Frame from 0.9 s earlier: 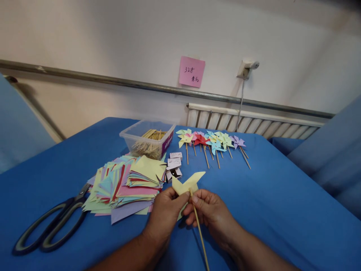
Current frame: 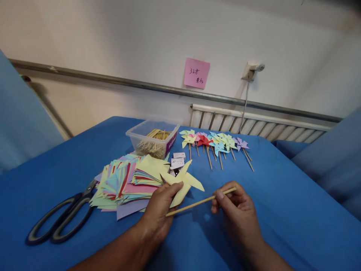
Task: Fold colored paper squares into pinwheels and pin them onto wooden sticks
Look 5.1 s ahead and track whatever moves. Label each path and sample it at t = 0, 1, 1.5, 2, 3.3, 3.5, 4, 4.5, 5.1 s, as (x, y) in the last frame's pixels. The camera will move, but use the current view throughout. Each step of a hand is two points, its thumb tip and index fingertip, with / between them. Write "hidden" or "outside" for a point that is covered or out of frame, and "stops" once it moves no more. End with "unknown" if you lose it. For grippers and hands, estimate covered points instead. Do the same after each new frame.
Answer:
yellow paper pinwheel: (182, 183) (175, 178) (163, 165) (179, 180) (183, 187) stops
wooden stick: (201, 202) (179, 250) (183, 209) hidden (192, 194) stops
left hand: (185, 183)/(183, 187) (177, 177)/(175, 176) (167, 170)/(166, 167) (181, 179)/(180, 183) (189, 186)/(189, 193) stops
right hand: (216, 192)/(219, 197) (204, 232)/(200, 242) (202, 214)/(206, 227) unknown

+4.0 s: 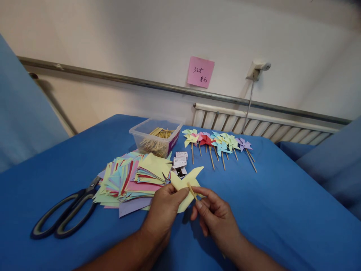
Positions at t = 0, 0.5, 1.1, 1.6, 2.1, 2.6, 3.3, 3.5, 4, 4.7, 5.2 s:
left hand: (191, 186)/(191, 192) (191, 186)/(190, 191) (190, 186)/(190, 191) (189, 187)/(189, 192) (190, 189)/(190, 193) (190, 190)/(190, 193) (190, 189)/(190, 191) (190, 189)/(190, 192) (191, 189)/(191, 192) (191, 188)/(190, 188) (190, 187)/(186, 186)
right hand: (196, 200)/(191, 190) (196, 202)/(191, 190) (199, 198)/(191, 191) (198, 201)/(191, 192) (197, 204)/(192, 193) (196, 204)/(193, 199) (198, 204)/(193, 199) (197, 203)/(193, 198) (198, 204)/(193, 197) (201, 199)/(197, 196) (202, 198)/(198, 196)

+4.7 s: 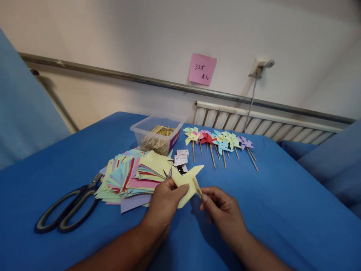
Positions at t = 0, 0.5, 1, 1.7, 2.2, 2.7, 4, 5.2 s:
right hand: (202, 196)/(197, 194) (203, 196)/(199, 194) (199, 197)/(196, 198) (199, 198)/(196, 198) (199, 198)/(196, 199) (198, 200)/(196, 197) (200, 198)/(196, 199) (199, 197)/(198, 202)

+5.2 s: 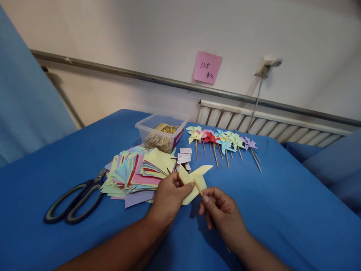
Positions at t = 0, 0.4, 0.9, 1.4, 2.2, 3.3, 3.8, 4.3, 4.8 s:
yellow paper pinwheel: (193, 181) (193, 181) (193, 182) (194, 182) (195, 182) (204, 174) (196, 181) (195, 180) (182, 167)
wooden stick: (201, 193) (200, 193) (201, 194) (202, 194) (200, 192) (217, 213) (211, 220) (204, 216) (187, 200)
left hand: (196, 183)/(190, 181) (196, 182)/(190, 181) (197, 183)/(191, 179) (198, 184)/(192, 180) (199, 185)/(192, 182) (194, 178)/(188, 168) (200, 180)/(198, 174) unknown
right hand: (202, 195)/(201, 199) (202, 195)/(200, 199) (201, 198)/(200, 200) (203, 200)/(200, 193) (208, 204)/(197, 187) (210, 186)/(205, 190) (203, 193)/(198, 200) (200, 194)/(198, 194) (186, 218)/(191, 212)

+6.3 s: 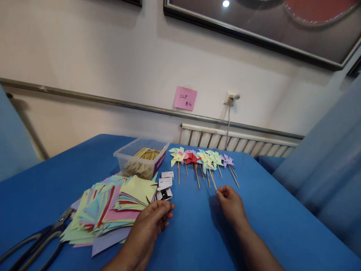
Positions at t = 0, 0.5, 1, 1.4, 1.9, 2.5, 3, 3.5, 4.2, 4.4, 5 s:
yellow paper pinwheel: (206, 161) (217, 165) (214, 163) stops
wooden stick: (213, 181) (224, 182) (222, 181) (221, 182) (221, 180) (220, 182) (220, 180) (220, 182) (221, 186) stops
left hand: (170, 202)/(171, 205) (173, 207)/(173, 211) (176, 210)/(175, 214) (177, 211)/(175, 215) (178, 212)/(176, 216) (179, 215)/(177, 218) (179, 217)/(177, 220) (180, 218)/(176, 220) (184, 237)/(182, 239) (178, 232)/(177, 233) (171, 214)/(170, 219)
right hand: (216, 190)/(218, 194) (229, 190)/(229, 193) (228, 191)/(228, 191) (227, 191)/(227, 195) (225, 188)/(227, 194) (224, 190)/(226, 195) (226, 188)/(227, 194) (225, 189)/(227, 195) (186, 205)/(186, 211) (174, 202)/(174, 209) (173, 200)/(174, 207)

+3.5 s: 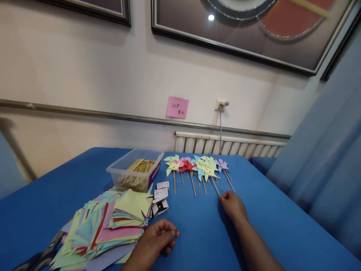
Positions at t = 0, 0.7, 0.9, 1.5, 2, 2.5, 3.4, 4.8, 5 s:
yellow paper square with slits: (134, 204) (134, 204) (134, 204) (134, 204) (134, 204) (137, 202) (136, 204) (158, 219) (164, 218)
left hand: (177, 230)/(174, 233) (182, 250)/(181, 252) (176, 245)/(175, 247) (168, 227)/(167, 232) (146, 220)/(151, 200) (139, 217)/(140, 206) (134, 215)/(139, 210) (157, 211)/(155, 214) (158, 212)/(158, 216)
right hand: (222, 195)/(224, 201) (183, 215)/(184, 222) (172, 214)/(172, 221) (170, 212)/(171, 219) (166, 223)/(168, 227) (165, 231)/(164, 235) (165, 235)/(162, 238) (177, 211)/(170, 214) (173, 213)/(172, 219)

